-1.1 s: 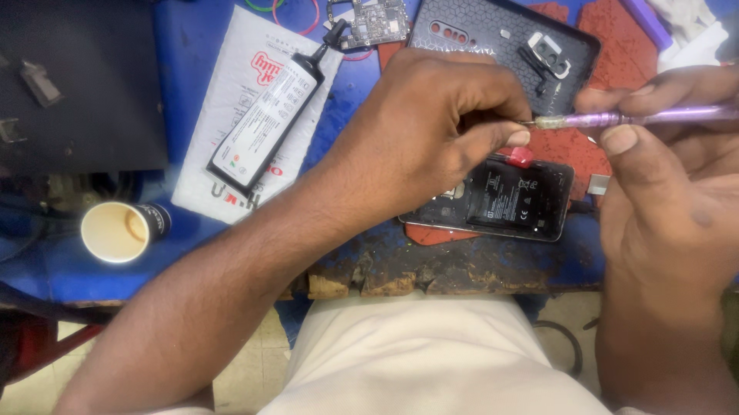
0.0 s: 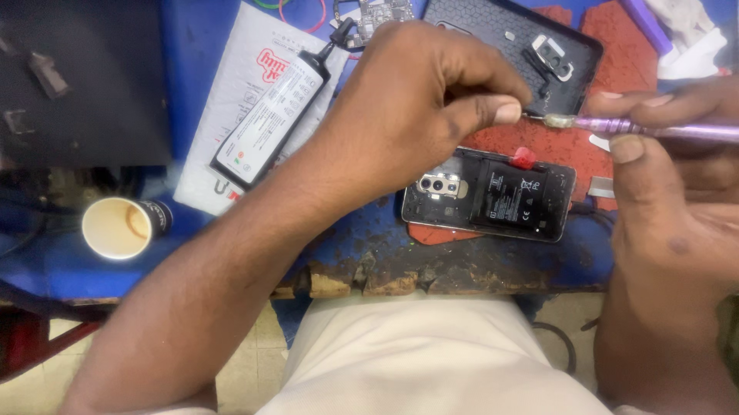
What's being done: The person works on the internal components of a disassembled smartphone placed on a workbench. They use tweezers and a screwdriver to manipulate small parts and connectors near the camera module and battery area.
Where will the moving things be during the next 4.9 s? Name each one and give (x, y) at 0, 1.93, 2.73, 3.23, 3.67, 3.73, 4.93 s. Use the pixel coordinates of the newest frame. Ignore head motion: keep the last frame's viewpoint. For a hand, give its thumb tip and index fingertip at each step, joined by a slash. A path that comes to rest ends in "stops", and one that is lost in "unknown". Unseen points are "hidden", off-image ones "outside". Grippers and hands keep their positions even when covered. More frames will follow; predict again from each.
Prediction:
purple precision screwdriver: (647, 129) (465, 142) (564, 118) (652, 105) (642, 104) stops
right hand: (632, 144)/(653, 122) (438, 151)/(471, 124) (510, 132)/(530, 105) (640, 123)/(647, 107) (634, 114)/(638, 93) (630, 113)/(636, 93) (637, 109)/(636, 86)

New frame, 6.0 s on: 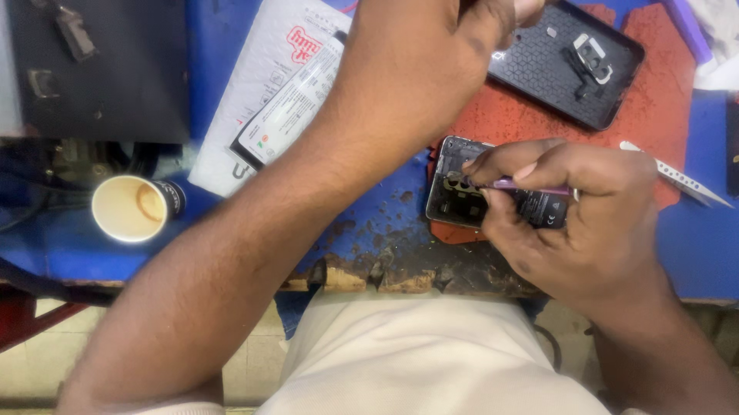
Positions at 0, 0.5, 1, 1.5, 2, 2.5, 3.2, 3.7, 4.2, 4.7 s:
purple precision screwdriver: (525, 187) (494, 180) (491, 185) (488, 189) (482, 182) (493, 185) (544, 176) (684, 140) (671, 139) (586, 187)
left hand: outside/(523, 1) outside outside outside (525, 6)/outside (532, 21)/(530, 2) (542, 48)/(539, 39) (554, 93)/(566, 90) (550, 95)/(566, 89) (527, 11)/(519, 13)
right hand: (488, 187)/(529, 173) (463, 200)/(495, 166) (471, 213)/(473, 199) (472, 210)/(489, 178) (458, 205)/(488, 174) (451, 199)/(477, 166) (508, 174)/(540, 145) (660, 157)/(681, 144) (648, 141)/(670, 131) (557, 187)/(605, 168)

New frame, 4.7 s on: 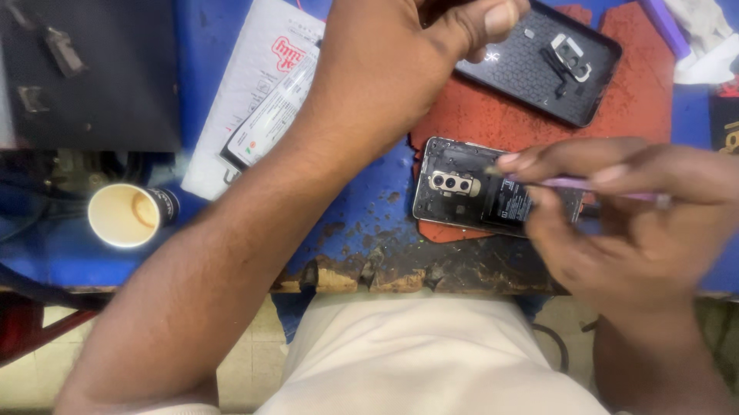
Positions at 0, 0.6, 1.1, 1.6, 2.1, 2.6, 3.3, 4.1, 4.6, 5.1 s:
purple precision screwdriver: (572, 183) (517, 172) (509, 169) (524, 184) (522, 185) (521, 185) (654, 134) (619, 164) (527, 187) hidden
left hand: (508, 10)/(501, 12) outside/(515, 4) outside/(476, 24) outside/(492, 26) (515, 23)/(531, 5) (530, 56)/(521, 38) (540, 114)/(519, 95) (533, 113)/(551, 56) outside/(495, 19) outside/(449, 42)
right hand: (543, 185)/(589, 165) (485, 177)/(528, 152) (476, 180)/(519, 156) (491, 198)/(503, 177) (479, 196)/(498, 174) (485, 197)/(514, 171) (624, 137)/(638, 128) (571, 159)/(618, 129) (507, 187)/(542, 170) (503, 191)/(527, 175)

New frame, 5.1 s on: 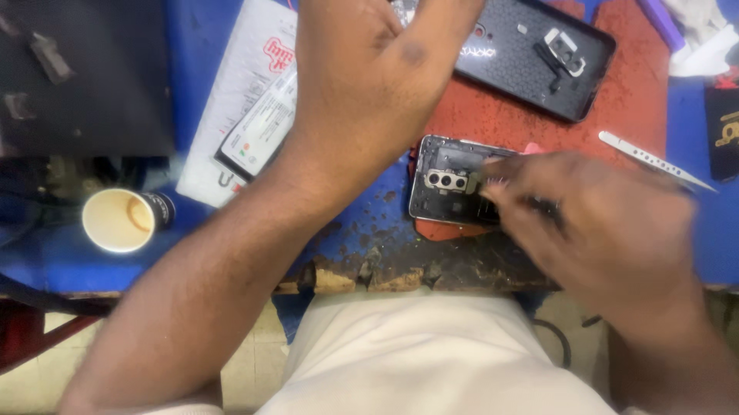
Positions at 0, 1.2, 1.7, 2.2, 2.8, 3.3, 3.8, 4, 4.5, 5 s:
purple precision screwdriver: hidden outside outside outside (715, 74) (677, 65) (696, 80) (682, 112) (648, 135) (647, 150)
black smartphone with exposed battery: (493, 184) (493, 184) (500, 190) (494, 191) (480, 180) (480, 177) (477, 182) stops
left hand: outside/(435, 43) (509, 67)/(503, 52) (489, 245)/(523, 151) (475, 241)/(500, 151) (457, 214)/(479, 160) (470, 209)/(481, 188) (471, 183)/(492, 168) (522, 150)/(529, 116) (547, 150)/(543, 124) (548, 142)/(538, 119)
right hand: (498, 188)/(521, 172) (708, 130)/(717, 105) outside outside/(720, 110) (682, 99)/(682, 81) (641, 92)/(691, 54) (667, 99)/(686, 82) (660, 124)/(711, 89) (624, 145)/(700, 107) (621, 140)/(643, 137)

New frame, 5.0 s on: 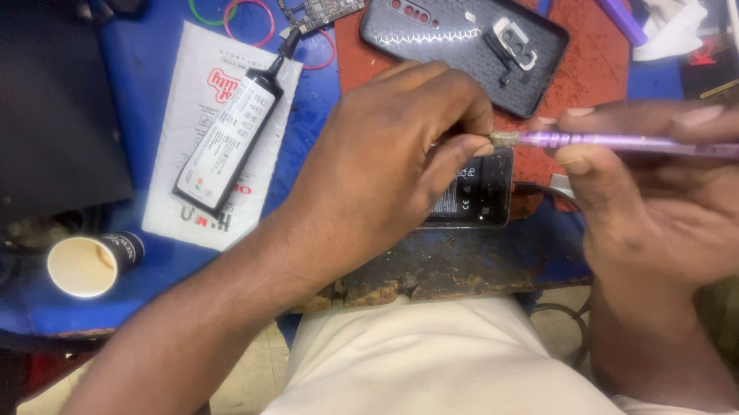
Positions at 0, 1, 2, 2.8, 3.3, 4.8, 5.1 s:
purple precision screwdriver: (612, 142) (640, 162) (547, 172) (439, 182) (407, 180) (626, 79) (656, 117)
left hand: (492, 149)/(477, 127) (342, 120)/(350, 107) (317, 64)/(335, 33) (285, 48)/(292, 55) (284, 53)/(290, 61) (297, 54)/(304, 28) (319, 48)/(324, 14)
right hand: (582, 133)/(607, 127) (631, 170)/(638, 161) (551, 160)/(549, 161) (456, 174)/(477, 143) (418, 186)/(437, 160) (601, 104)/(623, 98) (669, 137)/(672, 142)

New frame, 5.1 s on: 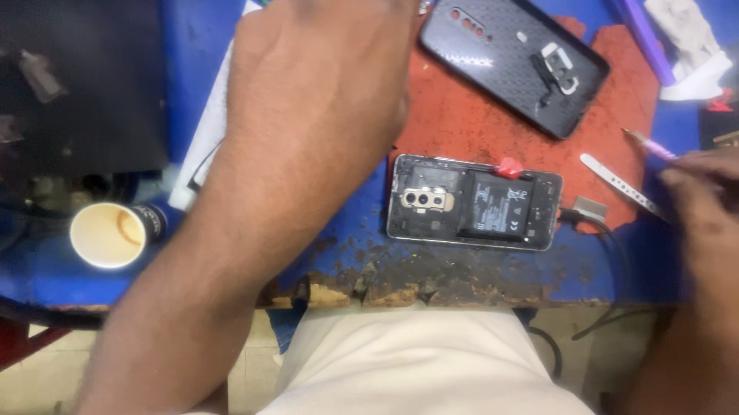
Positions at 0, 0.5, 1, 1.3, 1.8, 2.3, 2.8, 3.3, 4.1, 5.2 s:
purple precision screwdriver: (667, 154) (673, 189) stops
black smartphone with exposed battery: (473, 202) (475, 207) (488, 154) (487, 154) (532, 124) (538, 105) (540, 107) (528, 110) (459, 111) (537, 176)
left hand: (390, 34)/(404, 1) (400, 30)/outside (415, 25)/(415, 7) (408, 30)/(412, 4) (474, 19)/(455, 9) (488, 106)/(489, 88) (492, 104)/(504, 75) (480, 94)/(505, 68) (629, 261)/(710, 215) outside
right hand: (674, 176)/(675, 180) (495, 264)/(509, 205) (534, 169)/(554, 149) (524, 164)/(531, 148) (562, 151)/(616, 118) (573, 149)/(626, 106) (574, 156)/(637, 106) (561, 161)/(621, 101) (634, 127)/(542, 88) (558, 249)/(571, 126)

